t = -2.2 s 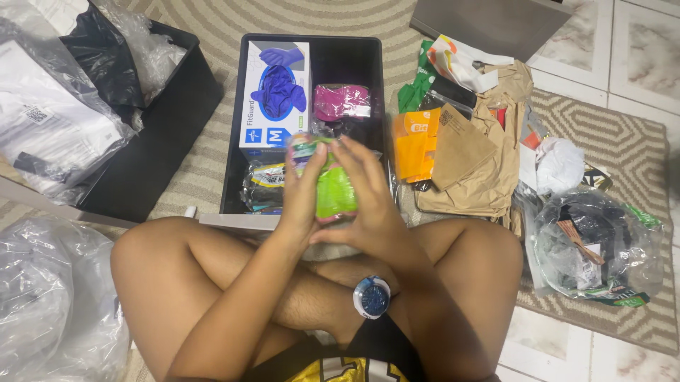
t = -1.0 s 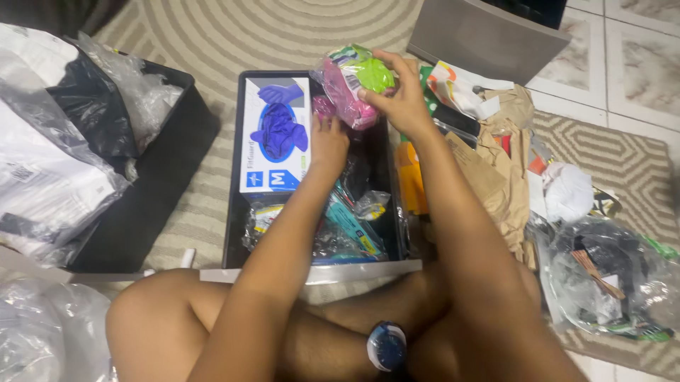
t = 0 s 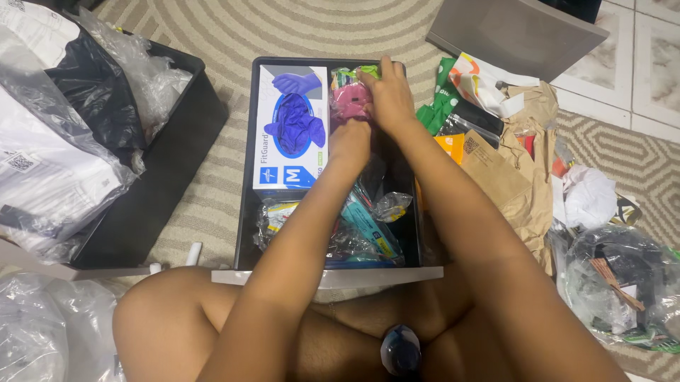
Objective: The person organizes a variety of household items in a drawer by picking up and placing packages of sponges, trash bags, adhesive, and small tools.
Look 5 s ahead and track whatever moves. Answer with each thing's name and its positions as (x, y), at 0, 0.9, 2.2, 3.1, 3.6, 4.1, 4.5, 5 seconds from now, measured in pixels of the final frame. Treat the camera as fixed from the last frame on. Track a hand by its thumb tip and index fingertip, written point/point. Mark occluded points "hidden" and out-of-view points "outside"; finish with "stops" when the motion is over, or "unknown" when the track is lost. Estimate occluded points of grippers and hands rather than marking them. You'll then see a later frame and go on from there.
pink sponge pack with green label: (353, 95) (359, 93) (358, 82) (349, 89) (353, 85) (366, 83) (369, 84) (378, 85)
pink sponge pack: hidden (355, 122) (350, 118) (345, 122) (355, 125) (369, 130) stops
large trash bag roll with teal label: (369, 225) (369, 225) (369, 225) (369, 225) (369, 225) (349, 202) (362, 203) (549, 204)
left hand: (359, 144)/(359, 137) (354, 138)/(352, 128) (367, 144)/(348, 103) (357, 138)/(353, 133) (345, 124)/(351, 91) (341, 112)/(344, 82) (341, 105)/(347, 91) (345, 83)/(351, 66)
right hand: (369, 109)/(356, 70) (374, 113)/(395, 62) (374, 152)/(379, 134) (370, 95)/(366, 68) (367, 94)/(362, 78) (346, 218)/(358, 184) (352, 209)/(364, 191) (554, 171)/(525, 150)

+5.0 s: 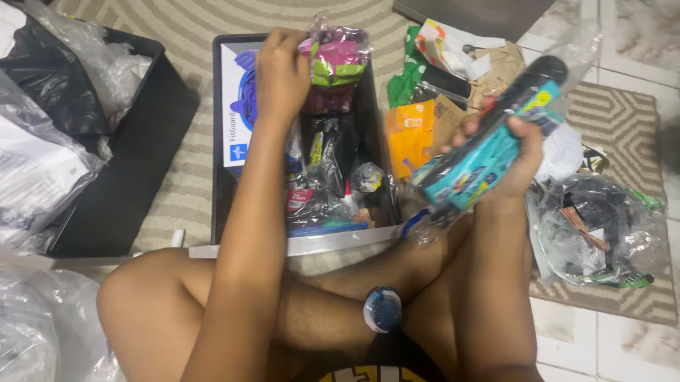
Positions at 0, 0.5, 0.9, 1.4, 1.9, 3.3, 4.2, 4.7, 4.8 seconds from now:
pink sponge pack with green label: (337, 57) (319, 56) stops
large trash bag roll with teal label: (491, 149) (433, 170) (393, 177) (396, 160) (396, 160) hidden hidden hidden hidden
flat pack of black trash bags: (331, 149) (331, 140) (326, 140) (325, 118) (421, 162) hidden hidden hidden hidden
red No More Nails adhesive tube: hidden hidden hidden (345, 185) (345, 185) (309, 136) outside outside outside
left hand: (303, 57)/(307, 39) (337, 161)/(327, 141) (340, 168)/(307, 122) (341, 122)/(319, 73) (391, 58)/(364, 53) (306, 148)/(301, 132) outside outside outside
right hand: (510, 125)/(483, 108) (416, 139)/(410, 145) (377, 166)/(379, 161) (392, 147)/(400, 133) (430, 137)/(411, 126) (344, 200)/(343, 184) outside outside outside

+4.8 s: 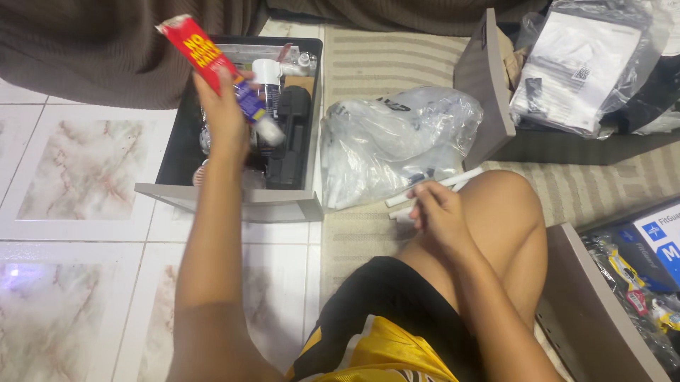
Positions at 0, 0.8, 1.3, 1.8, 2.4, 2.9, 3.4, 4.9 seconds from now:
red No More Nails adhesive tube: (218, 76) (276, 116) (319, 122) hidden hidden hidden hidden hidden
black trash bag roll with red label: (635, 300) (635, 300) (620, 304) (608, 307) outside outside outside outside
black trash bag roll with yellow label: hidden hidden hidden hidden hidden hidden (619, 308) (627, 373)
left hand: (221, 67)/(218, 59) (277, 125)/(266, 119) (482, 151)/(493, 127) (589, 308)/(618, 292) outside (638, 322)/(660, 316) (611, 323)/(615, 327) outside
right hand: (416, 191)/(407, 200) (418, 202)/(415, 205) (623, 244)/(607, 242) outside outside outside outside outside

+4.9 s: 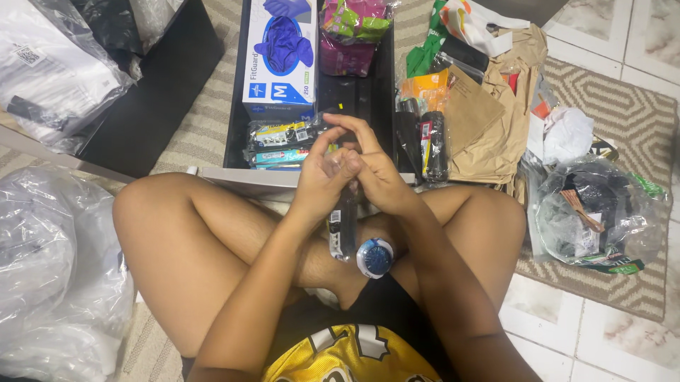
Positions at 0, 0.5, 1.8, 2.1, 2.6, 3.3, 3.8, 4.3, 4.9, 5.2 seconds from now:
black trash bag roll with yellow label: (342, 218) (336, 178) (357, 215) (357, 215) (357, 215) hidden hidden hidden hidden hidden
black trash bag roll with yellow and white label: (283, 135) (283, 135) (312, 121) (342, 140) (426, 117) (333, 230) (346, 220) (371, 218) hidden hidden
unwrapped roll of black trash bags: hidden hidden hidden (352, 111) (352, 111) (347, 116) (346, 115) (383, 138) (339, 224) (344, 227)
small trash bag roll with teal label: (280, 158) (280, 158) (280, 158) (280, 158) (280, 158) (280, 158) (280, 158) (306, 153) (320, 150) (317, 149)
left hand: (357, 160)/(348, 130) (329, 147)/(311, 133) (310, 103)/(288, 78) (350, 126)/(339, 117) (303, 143)/(308, 138) (320, 145)/(334, 133) (307, 137)/(328, 130) (336, 144)/(320, 104) (316, 169)/(300, 143) (318, 166)/(297, 147)
right hand: (349, 156)/(327, 168) (330, 211)/(329, 168) (363, 154)/(360, 151) (357, 169)/(363, 144) (393, 138)/(405, 116) (342, 234)/(314, 221) (347, 240)/(320, 217) (424, 144)/(411, 105) (363, 247)/(347, 214) (374, 248)/(358, 214)

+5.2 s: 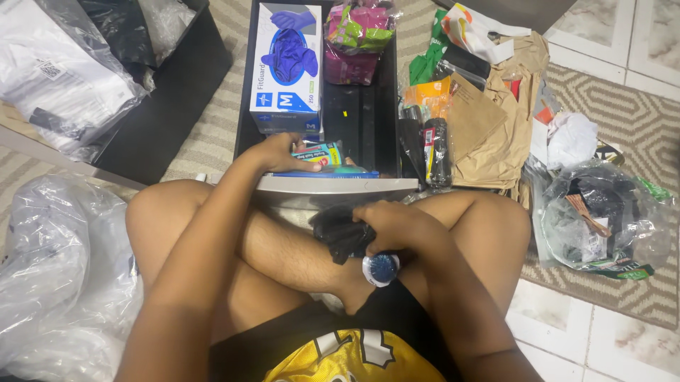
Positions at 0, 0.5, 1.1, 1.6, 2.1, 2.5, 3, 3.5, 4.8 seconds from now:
unwrapped roll of black trash bags: (342, 231) (361, 232) stops
small trash bag roll with teal label: (317, 156) (301, 101) (435, 117) (525, 127) (482, 120) (479, 122) (476, 124) (478, 127) (403, 124)
zip bag of small tools with blue seal: (329, 173) (329, 173) (329, 173) (329, 173) (339, 170) (345, 161) (331, 130) (238, 52) (227, 127)
left hand: (317, 173)/(297, 155) (318, 111)/(319, 99) (396, 102)/(413, 103) (369, 132)/(372, 127) (353, 176)/(352, 177) (344, 171)/(346, 170) (321, 85)/(334, 76) outside (356, 193)/(369, 170)
right hand: (373, 252)/(356, 219) (377, 182)/(390, 187) (424, 137)/(431, 114) (527, 127)/(520, 122) (479, 122)/(476, 116) (478, 123)/(471, 117) (474, 125)/(469, 122) (476, 128)/(469, 124) (406, 134)/(396, 119)

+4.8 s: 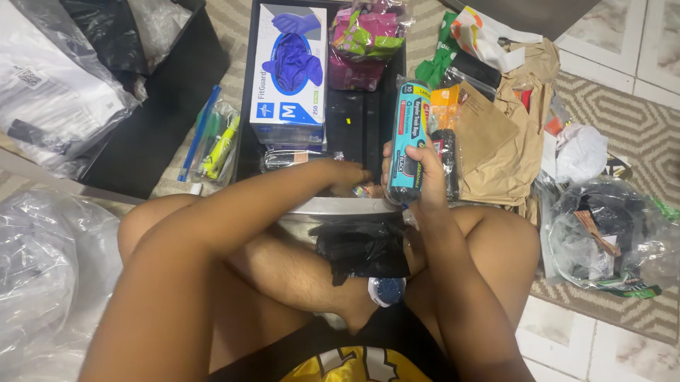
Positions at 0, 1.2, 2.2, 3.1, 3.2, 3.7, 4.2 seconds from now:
small trash bag roll with teal label: (409, 140) (395, 148) (335, 144) (335, 143) (338, 143) (401, 128) (445, 129)
clear plastic wrapper with yellow label: hidden (378, 160) (457, 167) (456, 151) (457, 149) (464, 182) (464, 182)
tan adhesive bandage strip: hidden hidden (356, 178) (359, 171) (362, 170) (402, 171) (423, 149)
left hand: (356, 201)/(369, 175) (359, 141)/(377, 137) (362, 142)/(365, 153) (368, 146)/(364, 156) (370, 142)/(366, 154) (414, 137)/(419, 150) (439, 113)/(436, 128)
right hand: (411, 148)/(401, 129) (384, 168)/(392, 125) (476, 132)/(498, 120) (524, 127)/(494, 162) (516, 135)/(493, 170) (462, 139)/(459, 143) (447, 140)/(448, 129)

